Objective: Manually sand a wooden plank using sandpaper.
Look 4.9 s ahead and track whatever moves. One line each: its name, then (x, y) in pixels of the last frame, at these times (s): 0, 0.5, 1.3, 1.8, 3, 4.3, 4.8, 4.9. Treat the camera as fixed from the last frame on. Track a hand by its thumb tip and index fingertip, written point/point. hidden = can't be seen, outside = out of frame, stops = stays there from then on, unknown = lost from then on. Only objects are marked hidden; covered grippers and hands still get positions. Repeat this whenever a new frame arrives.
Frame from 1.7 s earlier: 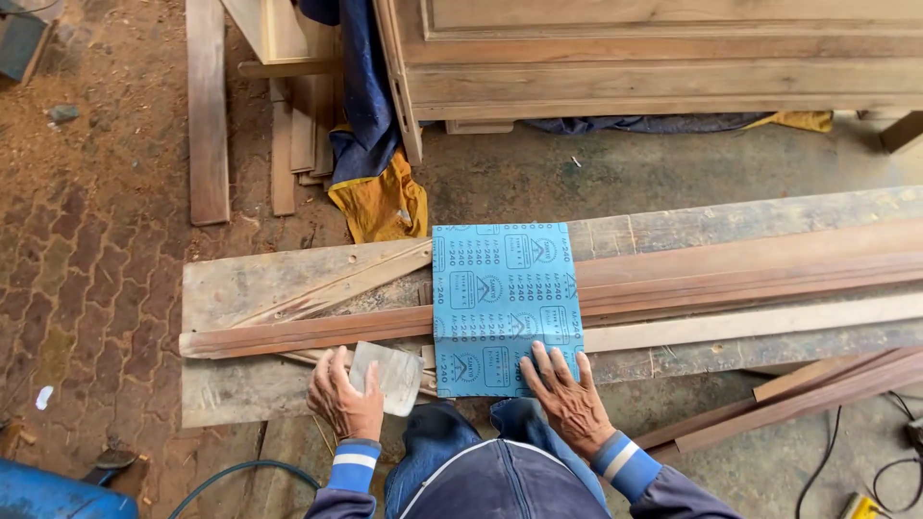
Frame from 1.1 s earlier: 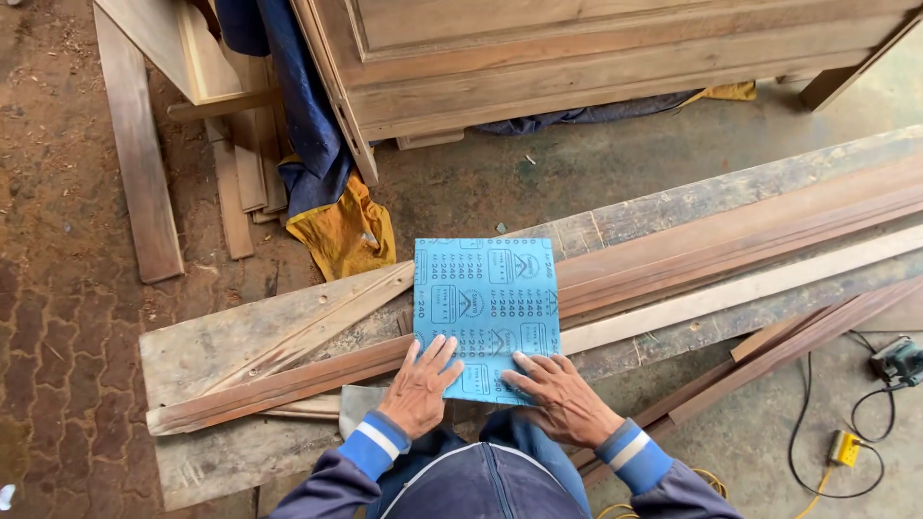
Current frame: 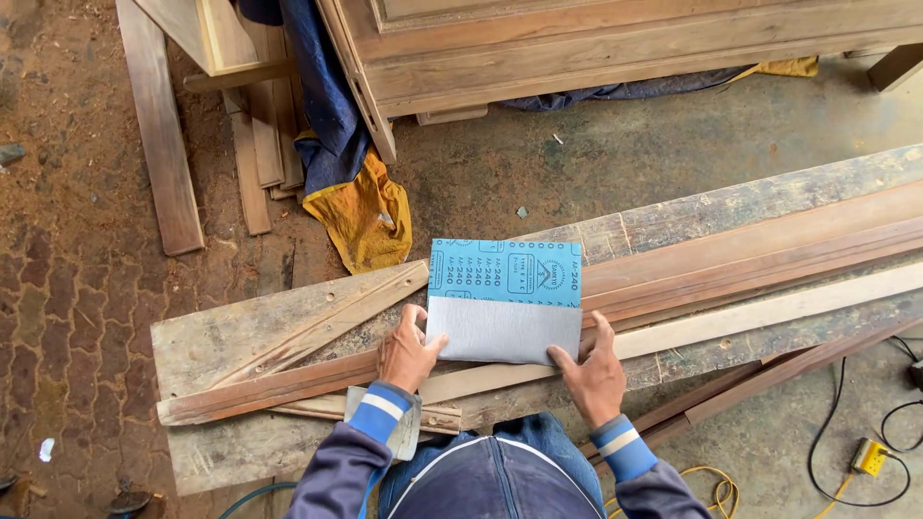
large blue-backed grey sandpaper sheet: (505, 300) (511, 306) (508, 313) (501, 303) (436, 310) (533, 368) (544, 368) (551, 361)
left hand: (446, 339)/(421, 319) (447, 322)/(423, 295) (441, 334)/(445, 324) (415, 325)/(434, 311) (490, 360)/(479, 338) (487, 393)/(506, 366) (447, 364)/(451, 301) (450, 365)/(454, 332)
right hand: (553, 349)/(589, 321) (513, 375)/(500, 350) (504, 349)/(499, 323) (543, 339)/(539, 301) (523, 350)/(513, 335) (500, 313)/(487, 302) (532, 325)/(513, 303) (556, 315)/(534, 289)

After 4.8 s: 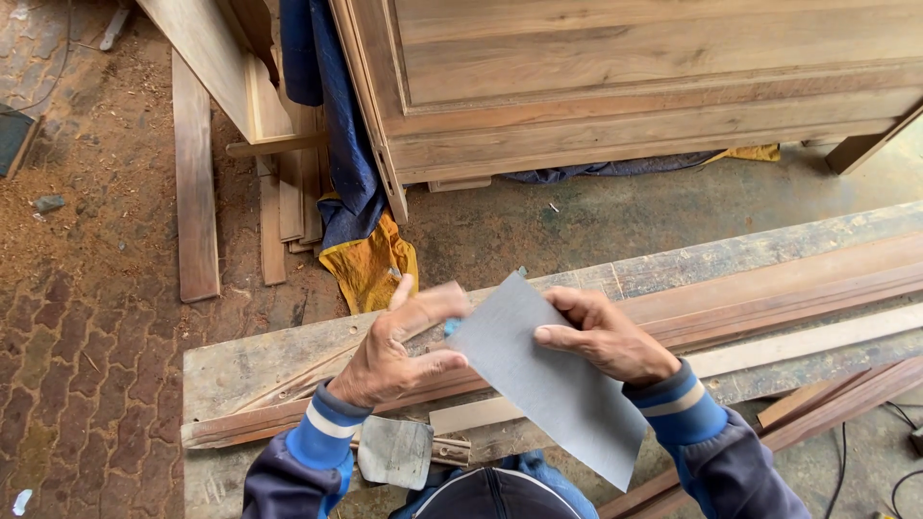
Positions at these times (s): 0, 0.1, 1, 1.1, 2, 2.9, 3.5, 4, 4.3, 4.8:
large blue-backed grey sandpaper sheet: (548, 378) (554, 366) (461, 366) (457, 366) (468, 356) (473, 375) (478, 367) (472, 356) (472, 355) (480, 342)
left hand: (464, 368)/(468, 314) (467, 366)/(471, 338) (484, 303)/(484, 302) (487, 299)/(485, 298) (503, 286)/(496, 288) (512, 309)/(502, 269) (509, 302)/(496, 264) (501, 302)/(488, 268) (501, 302)/(488, 267) (497, 293)/(481, 259)
right hand: (538, 337)/(520, 321) (559, 328)/(539, 308) (528, 299)/(517, 312) (531, 298)/(518, 306) (552, 295)/(539, 301) (555, 316)/(555, 329) (554, 318)/(557, 338) (546, 309)/(554, 329) (549, 313)/(550, 330) (552, 325)/(560, 345)

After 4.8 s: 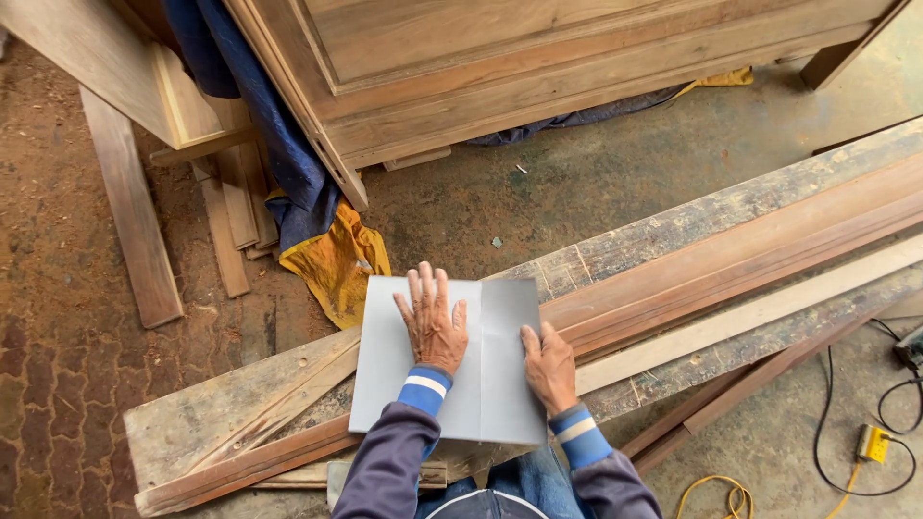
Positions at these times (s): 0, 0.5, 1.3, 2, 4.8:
large blue-backed grey sandpaper sheet: (450, 359) (448, 353) (453, 343) (448, 325) outside
left hand: (463, 302)/(439, 268) (470, 315)/(460, 281) (464, 308)/(445, 276) (466, 327)/(457, 292) outside

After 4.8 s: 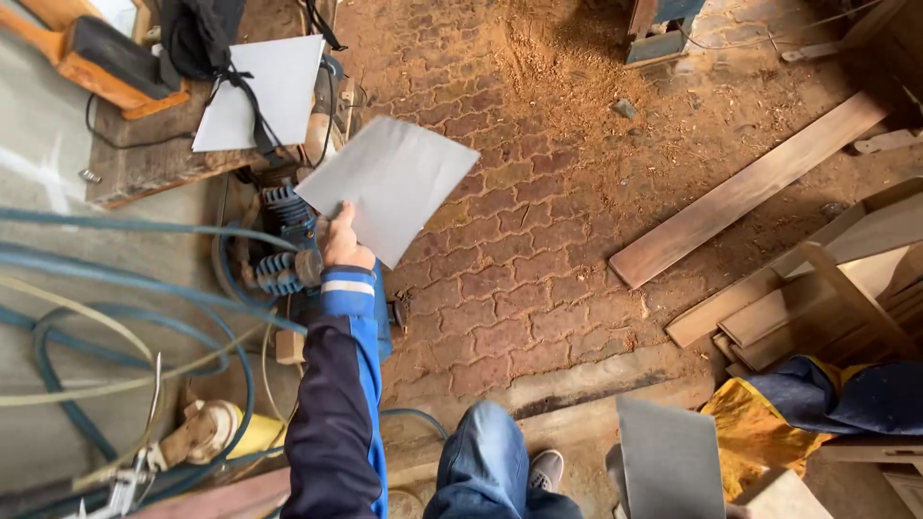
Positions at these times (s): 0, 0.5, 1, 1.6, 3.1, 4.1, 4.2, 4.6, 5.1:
large blue-backed grey sandpaper sheet: (387, 187) (343, 90) (324, 87) hidden hidden hidden hidden hidden hidden
small worn whitish sandpaper piece: (616, 473) (616, 473) (616, 473) hidden hidden hidden hidden hidden outside
left hand: (344, 200)/(342, 200) (351, 137)/(326, 123) (309, 96)/(282, 88) outside outside outside outside outside outside

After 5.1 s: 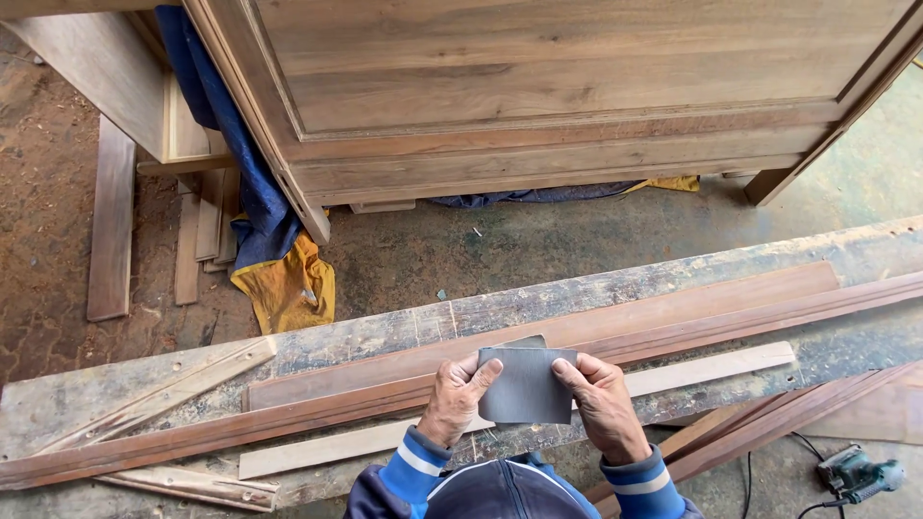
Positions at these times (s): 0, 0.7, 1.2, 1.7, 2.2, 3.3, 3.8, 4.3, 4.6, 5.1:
narrow blue-backed grey sandpaper strip: (526, 385) (531, 410) (522, 411) (474, 427) (476, 393) (499, 363) (518, 349) (489, 367) (608, 336) (592, 325)
small worn whitish sandpaper piece: (522, 347) (506, 359) (465, 389) (434, 475) (246, 420) (324, 380) (314, 377) stops
left hand: (501, 373)/(510, 369) (501, 393)/(506, 375) (477, 425)/(476, 397) (414, 453)/(426, 432) (245, 446)/(271, 416) (355, 409)/(369, 367) (343, 404)/(353, 373) (339, 389)/(344, 378) (337, 394)/(344, 376) (340, 406)/(351, 373)
right hand: (559, 366)/(551, 369) (566, 387)/(556, 390) (543, 392)/(541, 386) (487, 412)/(478, 400) (473, 428)/(479, 385) (489, 380)/(500, 352) (505, 366)/(512, 342) (493, 369)/(514, 347) (565, 347)/(581, 329) (551, 348)/(555, 335)

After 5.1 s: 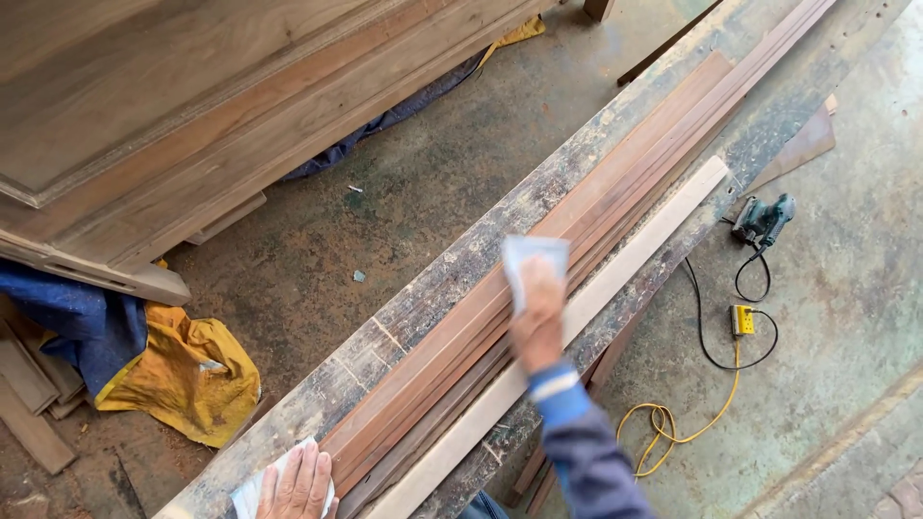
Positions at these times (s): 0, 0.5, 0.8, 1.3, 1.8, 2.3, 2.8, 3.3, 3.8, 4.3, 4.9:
narrow blue-backed grey sandpaper strip: (534, 270) (506, 310) (540, 291) (551, 290) (541, 286) (487, 321) (461, 382) (499, 344) (536, 314) (551, 271) (455, 371)
small worn whitish sandpaper piece: (280, 486) (283, 493) (285, 492) (290, 491) (289, 490) (288, 491) (290, 488) (289, 491) (288, 495) (284, 497) (308, 480)
left hand: (330, 498)/(321, 460) (337, 500)/(325, 459) (338, 502)/(326, 461) (344, 503)/(330, 457) (343, 502)/(329, 457) (342, 500)/(329, 454) (342, 498)/(330, 456) (341, 503)/(329, 456) (339, 505)/(326, 458) (339, 505)/(326, 458) (360, 479)/(344, 436)
right hand: (507, 313)/(504, 298) (497, 336)/(494, 321) (516, 321)/(518, 301) (529, 328)/(525, 297) (507, 328)/(507, 303) (487, 345)/(482, 320) (476, 384)/(466, 357) (504, 358)/(490, 346) (517, 341)/(517, 316) (536, 297)/(525, 281) (465, 394)/(451, 357)

